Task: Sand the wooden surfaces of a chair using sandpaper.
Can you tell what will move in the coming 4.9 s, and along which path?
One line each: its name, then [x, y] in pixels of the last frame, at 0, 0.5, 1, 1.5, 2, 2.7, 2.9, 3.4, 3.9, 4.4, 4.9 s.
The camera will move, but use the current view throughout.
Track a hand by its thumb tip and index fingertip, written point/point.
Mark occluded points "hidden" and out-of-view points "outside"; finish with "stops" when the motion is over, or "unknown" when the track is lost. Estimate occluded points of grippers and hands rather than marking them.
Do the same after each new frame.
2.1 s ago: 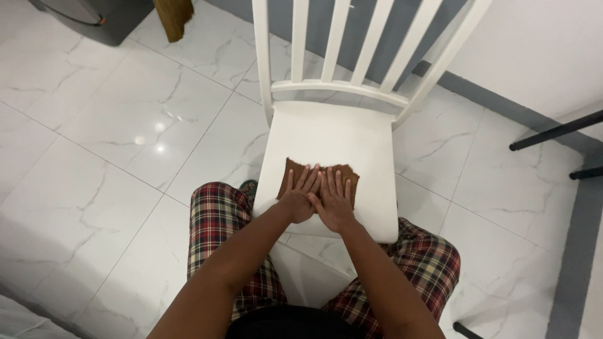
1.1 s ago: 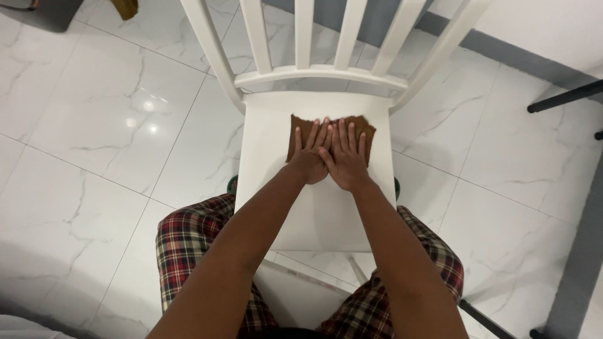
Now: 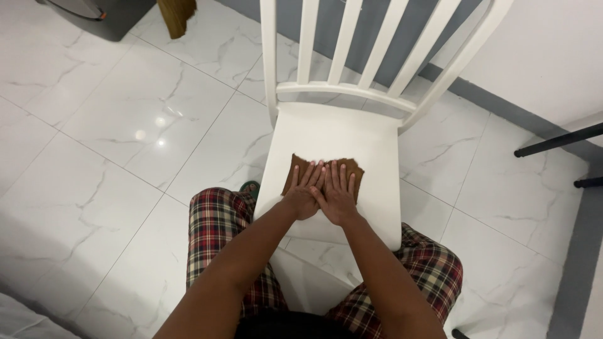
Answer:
brown sandpaper sheet: [323, 179] [316, 181] [314, 156] [317, 131] [360, 153] [337, 192] [333, 184] [335, 149] [347, 178] [348, 167] [344, 172]
left hand: [322, 197]/[326, 170] [317, 201]/[317, 173] [315, 174]/[316, 147] [319, 148]/[319, 122] [363, 169]/[369, 145] [337, 214]/[342, 184] [338, 206]/[338, 176] [333, 169]/[338, 141] [346, 197]/[352, 169] [360, 190]/[357, 162] [353, 194]/[352, 165]
right hand: [309, 188]/[326, 167] [301, 192]/[317, 169] [301, 162]/[315, 144] [308, 135]/[320, 120] [358, 160]/[370, 144] [324, 202]/[341, 181] [322, 193]/[337, 173] [322, 155]/[338, 139] [339, 186]/[354, 170] [341, 165]/[355, 155] [337, 172]/[351, 162]

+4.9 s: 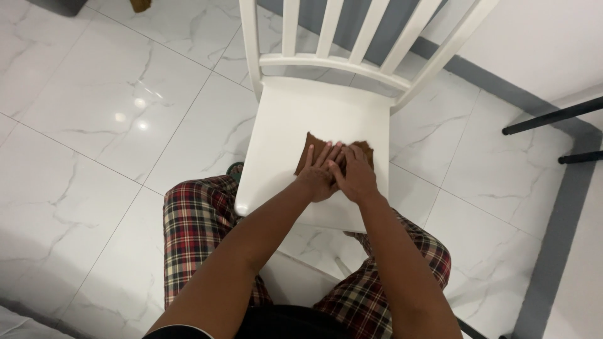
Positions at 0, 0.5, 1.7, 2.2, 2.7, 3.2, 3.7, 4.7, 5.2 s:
brown sandpaper sheet: [335, 161] [307, 186] [354, 138] [354, 186] [290, 192] [291, 197] [338, 203] [358, 182] [324, 168]
left hand: [345, 184]/[344, 153] [306, 205]/[308, 179] [356, 153]/[364, 126] [355, 202]/[364, 176] [291, 211]/[292, 180] [294, 214]/[294, 183] [306, 204]/[309, 174] [306, 193]/[297, 157] [306, 193]/[295, 157]
right hand: [328, 163]/[343, 150] [301, 201]/[309, 173] [353, 148]/[365, 129] [347, 197]/[364, 176] [277, 210]/[292, 180] [282, 215]/[292, 187] [321, 221]/[318, 194] [332, 173]/[339, 148] [293, 170]/[294, 144]

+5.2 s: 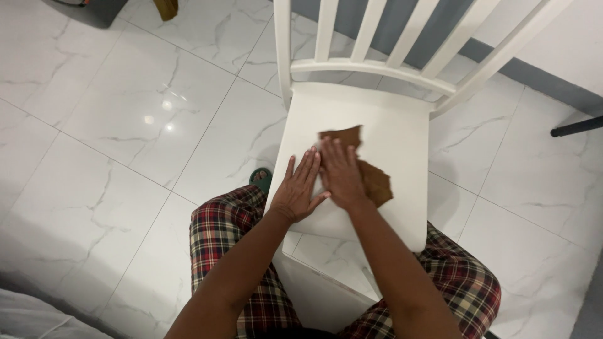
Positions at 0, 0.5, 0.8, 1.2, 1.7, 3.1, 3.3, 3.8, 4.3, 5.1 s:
brown sandpaper sheet: [351, 167] [349, 172] [401, 169] [346, 187] [378, 199] [362, 127] [329, 145] [370, 184] [341, 189] [308, 170]
left hand: [333, 194]/[321, 156] [334, 191]/[323, 155] [333, 194]/[321, 158] [329, 193]/[318, 157] [332, 189]/[326, 158] [332, 190]/[322, 156] [332, 184]/[316, 149] [332, 184]/[320, 149] [330, 177]/[322, 150] [345, 178]/[319, 138]
right hand: [319, 170]/[320, 143] [315, 179]/[314, 149] [366, 161]/[380, 136] [308, 192]/[309, 168] [346, 191]/[355, 168] [335, 113]/[342, 95] [298, 152]/[293, 126] [340, 168]/[354, 147] [383, 183]/[395, 163] [376, 179]/[393, 161]

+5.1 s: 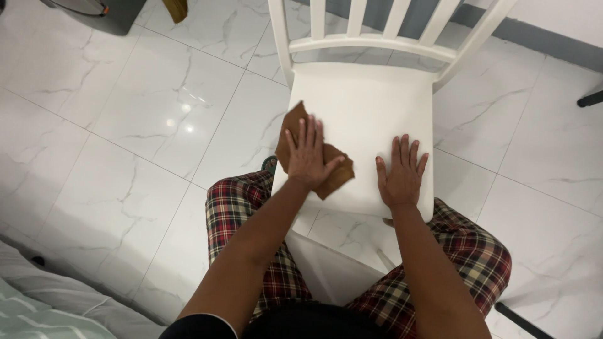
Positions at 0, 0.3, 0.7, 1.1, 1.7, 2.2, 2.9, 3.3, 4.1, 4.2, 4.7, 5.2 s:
brown sandpaper sheet: [310, 153] [320, 177] [317, 169] [326, 128] [323, 157] [305, 181] [311, 150] [324, 180] [337, 162] [335, 168] [315, 140] [320, 124]
left hand: [346, 158]/[320, 121] [360, 220]/[351, 164] [347, 190]/[332, 153] [356, 133]/[340, 99] [335, 160]/[337, 132] [323, 194]/[323, 164] [344, 160]/[329, 122] [360, 214]/[347, 163] [371, 179]/[360, 140] [365, 188]/[356, 147] [343, 143]/[324, 110] [351, 131]/[335, 96]
right hand: [378, 157]/[395, 139] [378, 162]/[396, 144] [378, 162]/[396, 143] [384, 158]/[403, 137] [383, 158]/[401, 137] [381, 161]/[399, 140] [363, 187]/[366, 158] [366, 180]/[366, 155] [371, 179]/[368, 154] [372, 177]/[369, 152] stops

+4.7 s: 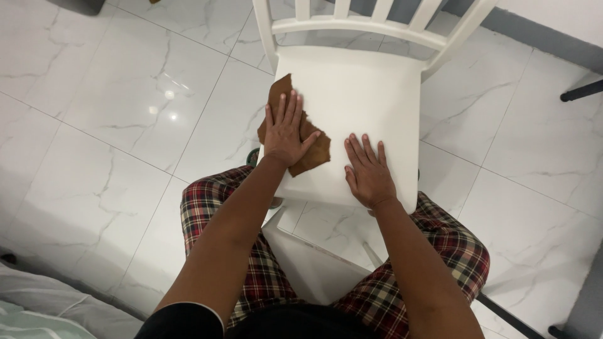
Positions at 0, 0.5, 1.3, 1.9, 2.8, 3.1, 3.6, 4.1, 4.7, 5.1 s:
brown sandpaper sheet: [292, 129] [297, 112] [305, 142] [298, 143] [312, 153] [315, 155] [352, 138] [326, 164] [355, 183] [394, 156]
white slat-back wooden chair: [349, 68] [349, 68] [349, 68] [349, 68] [349, 68] [349, 68] [349, 68] [349, 68] [325, 92] [298, 116]
left hand: [321, 133]/[301, 97] [329, 121]/[313, 84] [338, 158]/[328, 118] [332, 152]/[318, 115] [344, 167]/[337, 129] [316, 148]/[305, 114] [304, 157]/[297, 127] [277, 53]/[248, 8] outside [170, 58]/[177, 65]
right hand: [346, 167]/[345, 142] [348, 164]/[347, 138] [346, 163]/[345, 136] [345, 163]/[344, 139] [347, 160]/[345, 135] [347, 156]/[350, 132] [342, 141]/[355, 116] [304, 198]/[312, 164] [355, 201]/[350, 180] [383, 159]/[392, 142]

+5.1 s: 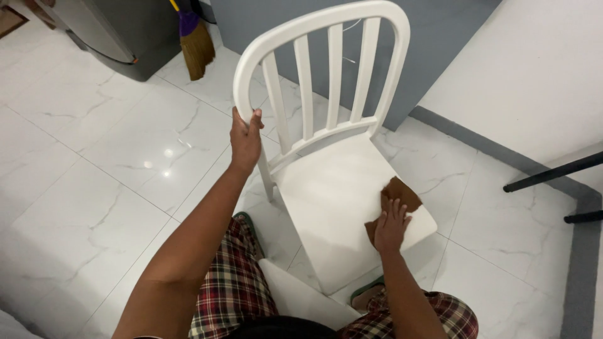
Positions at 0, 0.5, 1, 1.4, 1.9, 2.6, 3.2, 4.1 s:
brown sandpaper sheet: [393, 210] [277, 136] [287, 95] [275, 179] [287, 189] [548, 223] [416, 225] [468, 246]
white slat-back wooden chair: [325, 164] [326, 183] [321, 176] [333, 190] [340, 177] [380, 186] [408, 207] [407, 211]
left hand: [257, 107]/[254, 114] [243, 136]/[252, 122] [257, 99]/[256, 75] [311, 100]/[308, 74] [292, 105]/[285, 82] [471, 282]/[413, 211] [400, 204]/[389, 204] [415, 240]/[404, 207]
right hand: [384, 211]/[391, 199] [267, 159]/[265, 124] [282, 110]/[286, 72] [245, 196]/[267, 176] [283, 208]/[282, 181] [553, 237]/[577, 219] [389, 245]/[395, 228] [493, 255]/[491, 226]

